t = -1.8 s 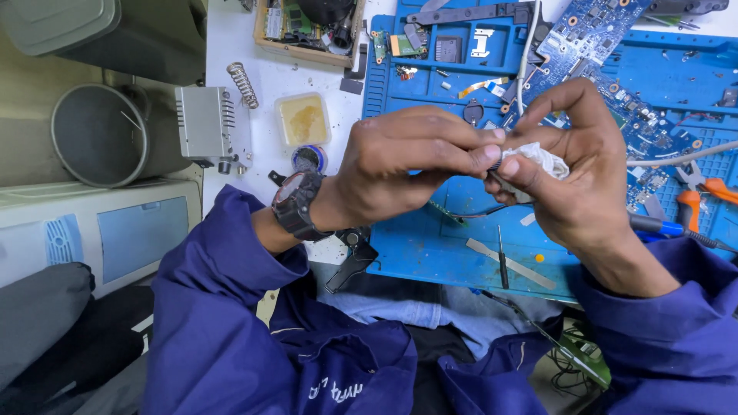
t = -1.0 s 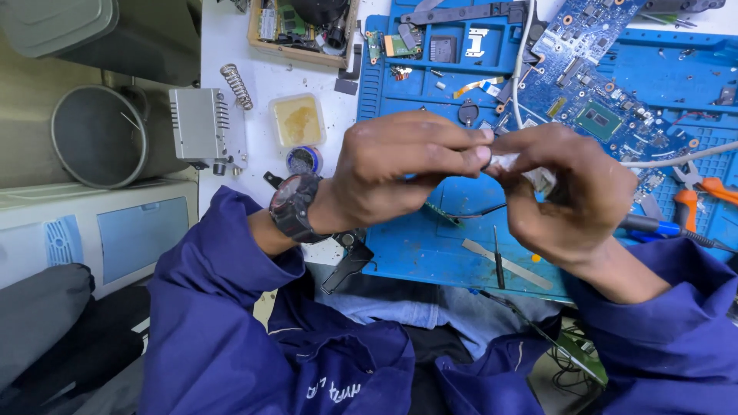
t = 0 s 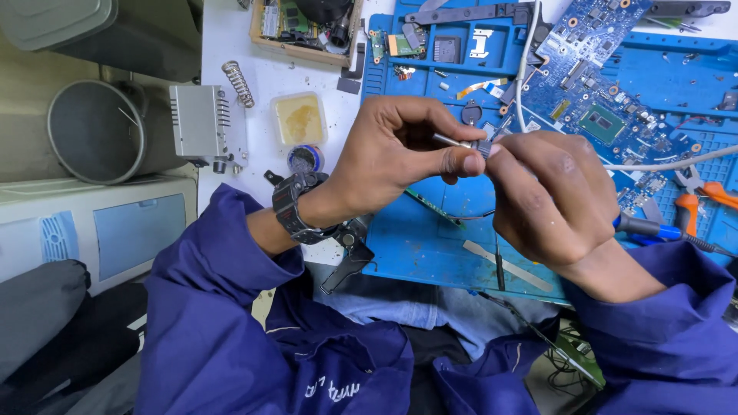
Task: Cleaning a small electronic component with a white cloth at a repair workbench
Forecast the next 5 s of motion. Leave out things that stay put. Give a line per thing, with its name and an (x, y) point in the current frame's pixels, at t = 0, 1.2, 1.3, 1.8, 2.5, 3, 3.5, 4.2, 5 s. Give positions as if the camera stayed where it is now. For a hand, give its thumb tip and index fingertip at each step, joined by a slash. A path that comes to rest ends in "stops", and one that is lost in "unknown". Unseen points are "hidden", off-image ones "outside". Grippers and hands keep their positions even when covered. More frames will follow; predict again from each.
crumpled white cloth: (495, 150) (493, 142) (498, 162) (538, 170) (496, 167) (540, 184) (487, 149) (547, 165) (487, 154)
small metal tube with dark knurled collar: (470, 145) (472, 142) (473, 154) (482, 162) (477, 163) (480, 156) (470, 137) (494, 150) (476, 145)
left hand: (479, 163)/(475, 144) (481, 163)/(472, 136) (482, 173)/(477, 144) (486, 182)/(482, 155) (483, 181)/(480, 156) (487, 175)/(479, 149) (476, 150)/(468, 137) (476, 168)/(480, 155) (475, 158)/(475, 141)
right hand: (492, 167)/(492, 153) (489, 160)/(489, 148) (497, 162)/(513, 175) (503, 145)/(524, 142) (520, 162)/(500, 178) (501, 177)/(500, 151) (480, 166)/(487, 158) (500, 150)/(534, 144) (501, 175)/(486, 160)

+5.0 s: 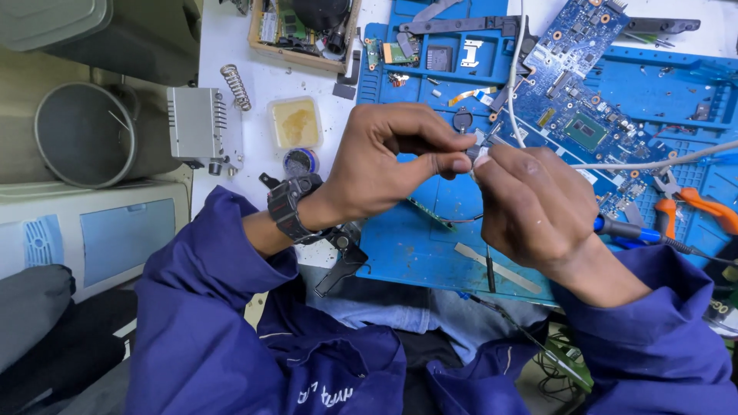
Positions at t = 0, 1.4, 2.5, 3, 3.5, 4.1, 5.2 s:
crumpled white cloth: (482, 160) (528, 184) (539, 185) (520, 190) (528, 184) (510, 189) (497, 181)
small metal tube with dark knurled collar: (472, 151) (478, 168) (477, 170) (474, 161) (481, 170) (470, 150) (469, 151)
left hand: (470, 163)/(471, 147) (462, 176)/(475, 177) (461, 181)/(472, 182) (466, 176)/(465, 167) (461, 184)/(472, 185) (465, 163)/(462, 150) (466, 161)/(462, 144)
right hand: (496, 180)/(481, 165) (493, 172)/(510, 168) (483, 172)/(501, 171) (475, 188)/(498, 154) (486, 174)/(499, 172) (459, 190)/(490, 157) (478, 177)/(488, 159)

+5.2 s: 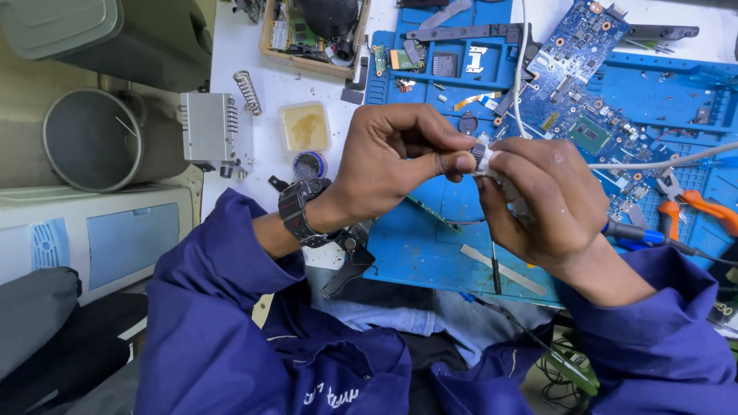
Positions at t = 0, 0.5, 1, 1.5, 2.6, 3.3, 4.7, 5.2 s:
crumpled white cloth: (503, 182) (523, 176) (486, 163) (527, 165) (540, 174) (529, 170) (537, 173) (492, 162)
small metal tube with dark knurled collar: (475, 153) (485, 177) (464, 148) (483, 166) (481, 165) (488, 173) (491, 179) (474, 160)
left hand: (472, 163)/(468, 147) (466, 178)/(476, 190) (474, 162)/(481, 131) (467, 175)/(483, 158) (486, 195)/(498, 149) (443, 168)/(486, 160) (471, 174)/(492, 170) (473, 172)/(476, 146)
right hand: (484, 179)/(494, 160) (491, 178)/(496, 169) (492, 165)/(491, 162) (490, 165)/(494, 162) (508, 164)/(519, 140) (495, 171)/(510, 165) (499, 173)/(508, 162) (491, 175)/(492, 156)

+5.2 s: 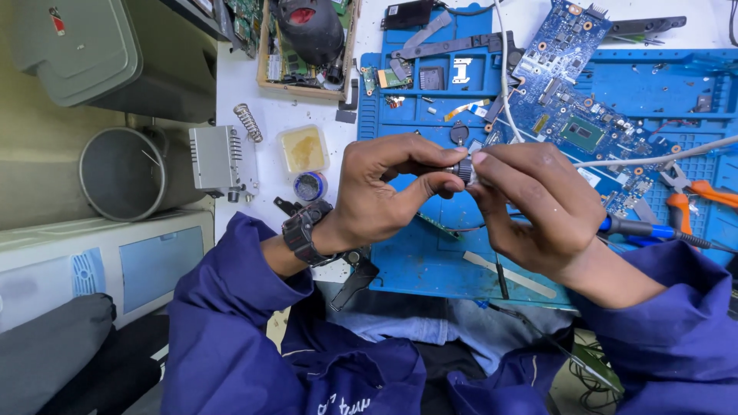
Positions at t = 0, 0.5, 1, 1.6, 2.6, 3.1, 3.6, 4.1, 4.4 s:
crumpled white cloth: (476, 169) (512, 187) (472, 167) (530, 190) (509, 196) (524, 180) (497, 192) (515, 179) (494, 189)
small metal tube with dark knurled collar: (460, 169) (478, 192) (460, 164) (476, 189) (451, 159) (468, 185) (452, 158) (472, 191) (454, 155)
left hand: (460, 181)/(461, 156) (440, 199)/(475, 186) (459, 176)/(459, 149) (452, 197)/(471, 187) (458, 170)/(460, 150) (448, 182)/(465, 175) (454, 168)/(456, 149) (462, 195)/(468, 186) (455, 167)/(453, 145)
right hand: (477, 182)/(476, 164) (483, 192)/(507, 170) (479, 172)/(471, 163) (478, 186)/(496, 181) (464, 177)/(471, 170) (477, 174)/(488, 170) (467, 176)/(470, 157) (478, 181)/(488, 177) (459, 193)/(471, 163)

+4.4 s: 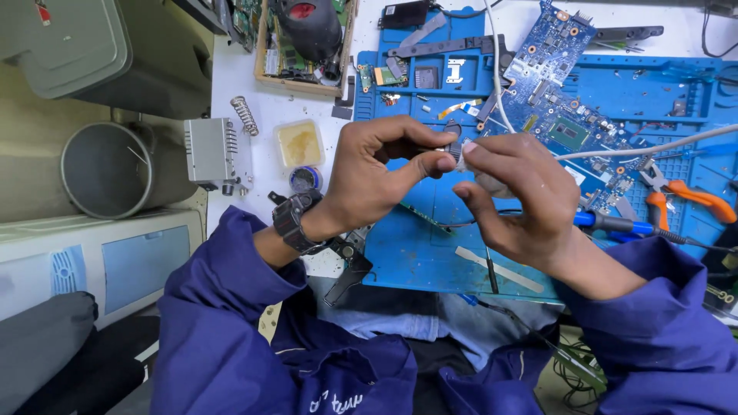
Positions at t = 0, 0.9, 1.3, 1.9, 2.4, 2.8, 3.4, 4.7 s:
crumpled white cloth: (491, 183) (510, 185) (466, 173) (512, 186) (503, 203) (503, 181) (502, 185) (485, 183)
small metal tube with dark knurled collar: (452, 150) (451, 159) (455, 163) (456, 168) (458, 182) (453, 167) (458, 185) (449, 153)
left hand: (453, 161)/(452, 140) (456, 167)/(455, 151) (458, 173)/(456, 161) (457, 177)/(457, 158) (458, 196)/(455, 175) (453, 179)/(451, 156) (437, 181)/(456, 181) (445, 162)/(442, 159)
right hand: (458, 187)/(470, 158) (466, 167)/(471, 160) (484, 178)/(469, 171) (469, 178)/(475, 171) (476, 186)/(473, 182) (466, 169)/(474, 160) (465, 183)/(474, 181) (450, 169)/(461, 151)

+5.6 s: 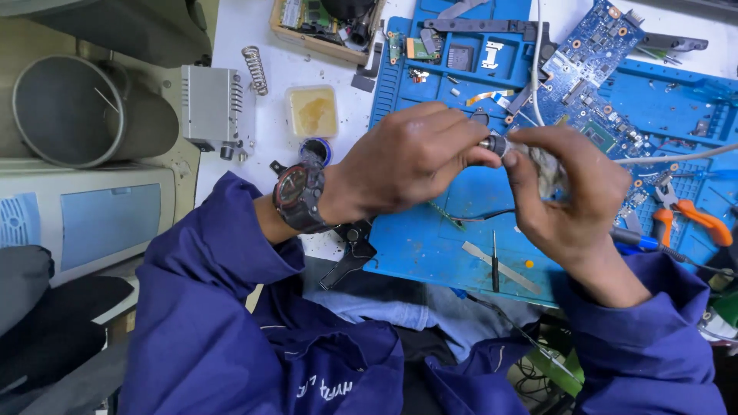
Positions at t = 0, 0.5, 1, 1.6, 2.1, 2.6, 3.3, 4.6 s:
crumpled white cloth: (544, 169) (532, 180) (547, 177) (505, 148) (525, 200) (501, 163) (502, 163) (548, 170)
small metal tube with dark knurled collar: (494, 143) (496, 144) (500, 163) (494, 143) (493, 168) (493, 147) (495, 144) (499, 164)
left hand: (496, 164)/(479, 145) (498, 150)/(470, 173) (506, 171)/(489, 149) (498, 140)/(473, 171) (491, 172)/(479, 155) (495, 161)/(459, 159) (493, 151)/(477, 161) (499, 174)/(465, 167)
right hand: (513, 150)/(517, 138) (507, 159)/(507, 144) (511, 161)/(516, 172) (497, 156)/(514, 123) (500, 167)/(494, 188) (513, 163)/(508, 148) (515, 162)/(511, 140) (509, 164)/(502, 172)

